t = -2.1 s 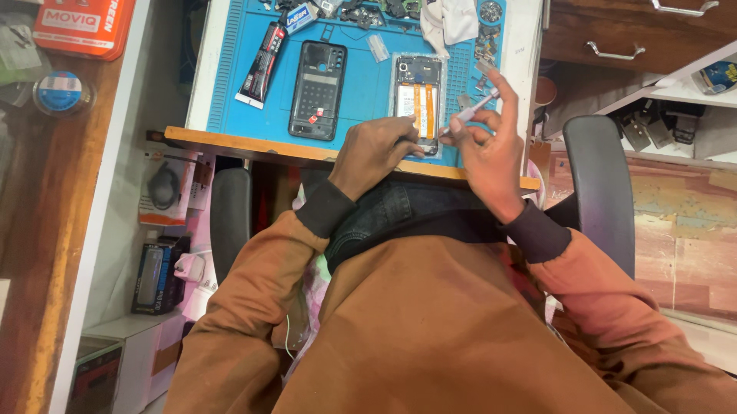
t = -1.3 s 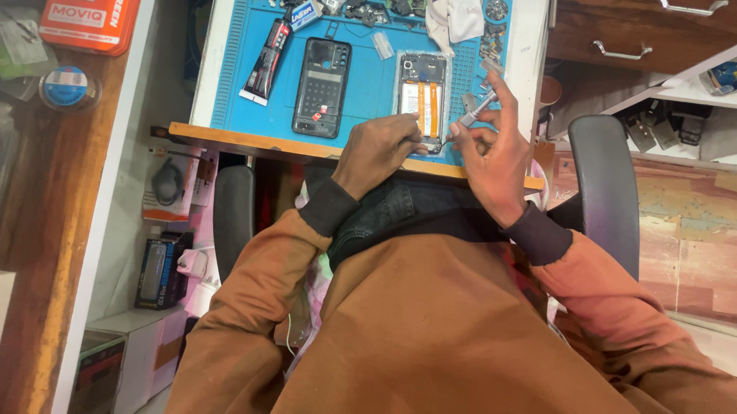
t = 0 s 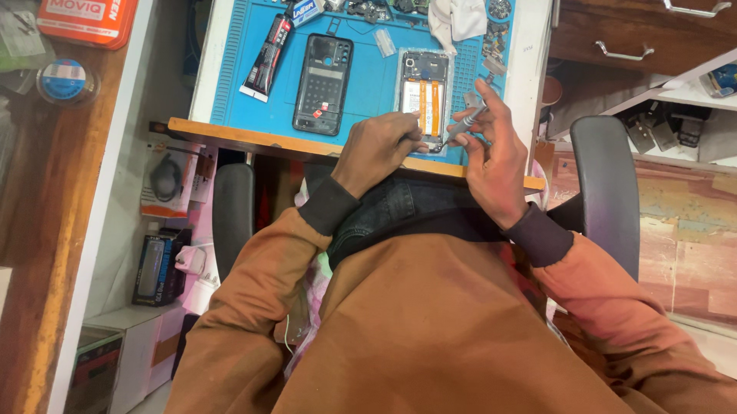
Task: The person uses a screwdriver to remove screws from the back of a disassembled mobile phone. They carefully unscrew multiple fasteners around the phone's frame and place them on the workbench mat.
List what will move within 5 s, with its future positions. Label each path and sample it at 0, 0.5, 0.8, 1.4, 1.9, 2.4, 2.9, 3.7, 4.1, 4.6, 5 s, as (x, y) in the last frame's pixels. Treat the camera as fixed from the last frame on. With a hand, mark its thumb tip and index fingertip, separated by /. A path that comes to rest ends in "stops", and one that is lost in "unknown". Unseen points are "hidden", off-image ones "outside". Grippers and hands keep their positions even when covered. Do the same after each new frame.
silver precision screwdriver: (464, 123) (463, 123) (465, 122) (465, 119) (452, 133) (451, 135) (450, 136) (445, 133) (459, 127) (456, 121) (453, 123)
left hand: (420, 142)/(413, 134) (420, 153)/(428, 144) (429, 160)/(428, 148) (430, 158)/(426, 143) (421, 147)/(418, 133) (422, 149)/(413, 136) (414, 145)/(415, 137) (417, 148)/(411, 138) (423, 151)/(411, 137) stops
right hand: (468, 134)/(480, 82) (469, 134)/(483, 80) (469, 133)/(488, 78) (465, 129)/(490, 73) (457, 144)/(449, 111) (462, 144)/(452, 111) (455, 147)/(454, 106) (451, 143)/(442, 110) (459, 135)/(483, 85) (451, 132)/(488, 77) (449, 134)/(487, 80)

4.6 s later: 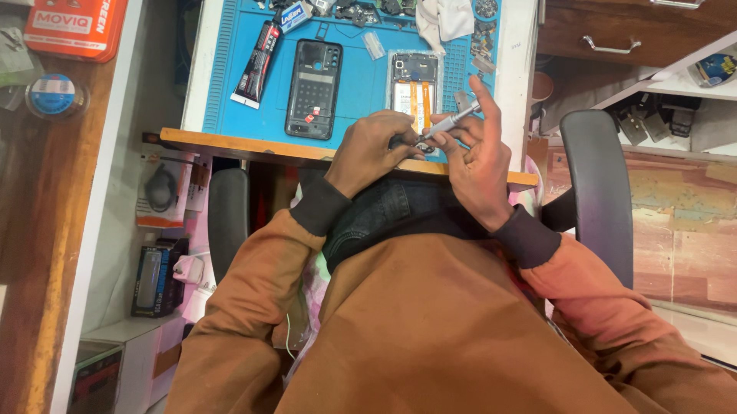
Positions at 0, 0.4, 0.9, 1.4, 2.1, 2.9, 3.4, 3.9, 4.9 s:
silver precision screwdriver: (447, 123) (444, 126) (441, 128) (437, 131) (435, 131) (444, 120) (437, 121) (434, 120) (431, 116)
left hand: (420, 154)/(406, 141) (420, 151)/(407, 137) (421, 151)/(408, 139) (419, 150)/(410, 136) (420, 150)/(412, 138) (418, 151)/(414, 124) (416, 145)/(411, 124) (411, 145)/(409, 120) (393, 124)/(402, 115)
right hand: (443, 134)/(478, 79) (440, 136)/(477, 82) (438, 140)/(469, 89) (433, 143)/(460, 94) (432, 142)/(455, 97) (441, 131)/(464, 81) (446, 126)/(447, 82) (425, 137)/(431, 92) (426, 136)/(429, 90)

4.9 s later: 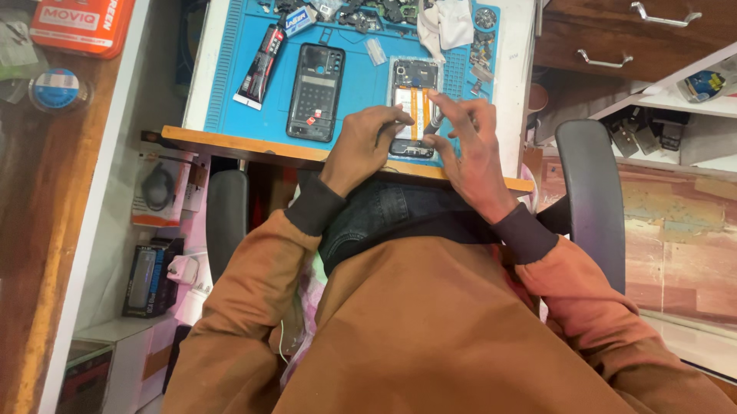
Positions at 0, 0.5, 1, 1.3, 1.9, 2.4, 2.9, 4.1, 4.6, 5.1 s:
silver precision screwdriver: (435, 120) (438, 123) (434, 122) (431, 125) (385, 65) (321, 80) (309, 83) (438, 118) stops
left hand: (397, 127)/(406, 119) (384, 155)/(409, 154) (379, 157)/(400, 157) (383, 160)/(401, 155) (391, 172)/(396, 143) (410, 175)/(403, 155) (411, 178)/(406, 162) (413, 159)/(403, 129) (410, 152)/(407, 142) (406, 153)/(405, 146)
right hand: (430, 139)/(433, 94) (448, 139)/(434, 94) (438, 136)/(428, 90) (440, 136)/(430, 93) (379, 82)/(401, 23) (318, 99)/(298, 41) (304, 95)/(290, 40) (442, 122)/(461, 84) (439, 128)/(458, 82) (437, 129)/(458, 81)

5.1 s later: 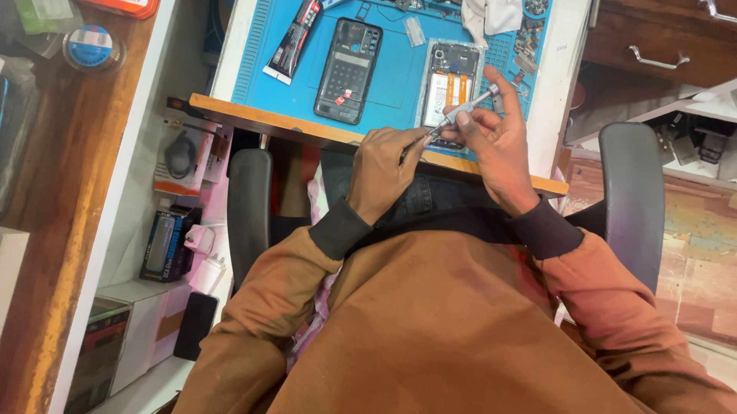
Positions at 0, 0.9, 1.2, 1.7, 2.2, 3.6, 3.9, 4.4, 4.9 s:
silver precision screwdriver: (459, 110) (467, 109) (468, 110) (464, 109) (463, 112) (431, 122) stops
left hand: (426, 141)/(426, 133) (427, 141)/(427, 133) (426, 141)/(428, 133) (407, 126)/(405, 122) (409, 132)/(411, 129) (404, 130)/(406, 126) stops
right hand: (461, 118)/(488, 69) (466, 116)/(494, 70) (468, 112)/(495, 71) (454, 122)/(485, 71) (455, 123)/(487, 73) (452, 133)/(421, 102) (454, 133)/(425, 99) (431, 137)/(425, 93) (452, 134)/(422, 99)

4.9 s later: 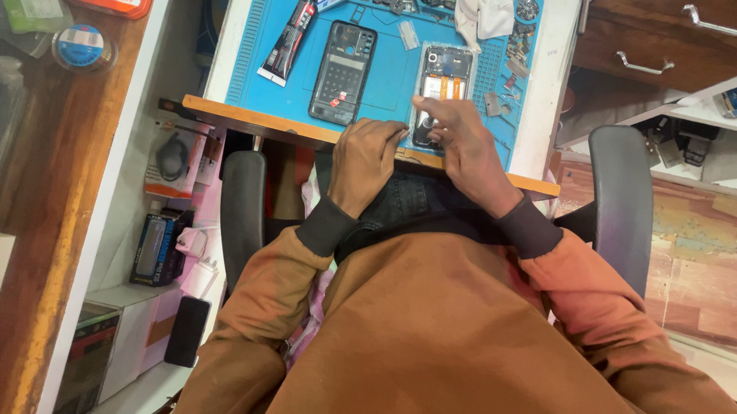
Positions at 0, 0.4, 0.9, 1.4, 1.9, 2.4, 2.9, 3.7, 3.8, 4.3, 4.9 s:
silver precision screwdriver: (427, 122) (426, 123) (450, 109) (450, 110) (452, 110) (454, 109) (459, 103) (452, 101) stops
left hand: (401, 132)/(402, 129) (402, 132)/(403, 129) (406, 134)/(405, 130) (412, 138)/(412, 135) (415, 140)/(415, 134) (414, 139)/(414, 135) (410, 139)/(410, 135) (409, 138)/(408, 134) (408, 138)/(408, 134) (408, 138)/(408, 134) (416, 145)/(411, 139)
right hand: (449, 134)/(420, 100) (446, 130)/(421, 97) (440, 120)/(471, 61) (441, 121)/(481, 65) (442, 121)/(485, 66) (445, 119)/(486, 65) (449, 106)/(479, 64) (433, 104)/(468, 63) (434, 103)/(469, 60) (430, 108)/(468, 58) (434, 106)/(477, 55)

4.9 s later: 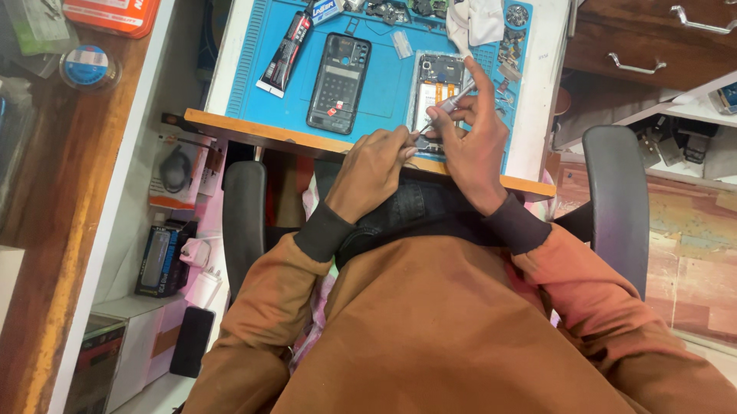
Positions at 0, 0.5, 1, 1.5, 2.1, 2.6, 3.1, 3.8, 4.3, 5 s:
silver precision screwdriver: (447, 107) (443, 108) (425, 121) (425, 120) (426, 119) (423, 123) (426, 124) (425, 124) (438, 121) (440, 122)
left hand: (412, 149)/(408, 143) (409, 142)/(397, 144) (408, 141)/(398, 141) (404, 142)/(402, 142) (402, 139)/(401, 137) (400, 138)/(398, 135) (402, 141)/(402, 138) stops
right hand: (429, 110)/(469, 59) (427, 114)/(464, 62) (431, 126)/(415, 87) (426, 130)/(419, 89) (423, 134)/(426, 84) (437, 133)/(411, 98) (422, 136)/(421, 99) (434, 133)/(418, 98) (438, 128)/(465, 80) (439, 129)/(470, 79)

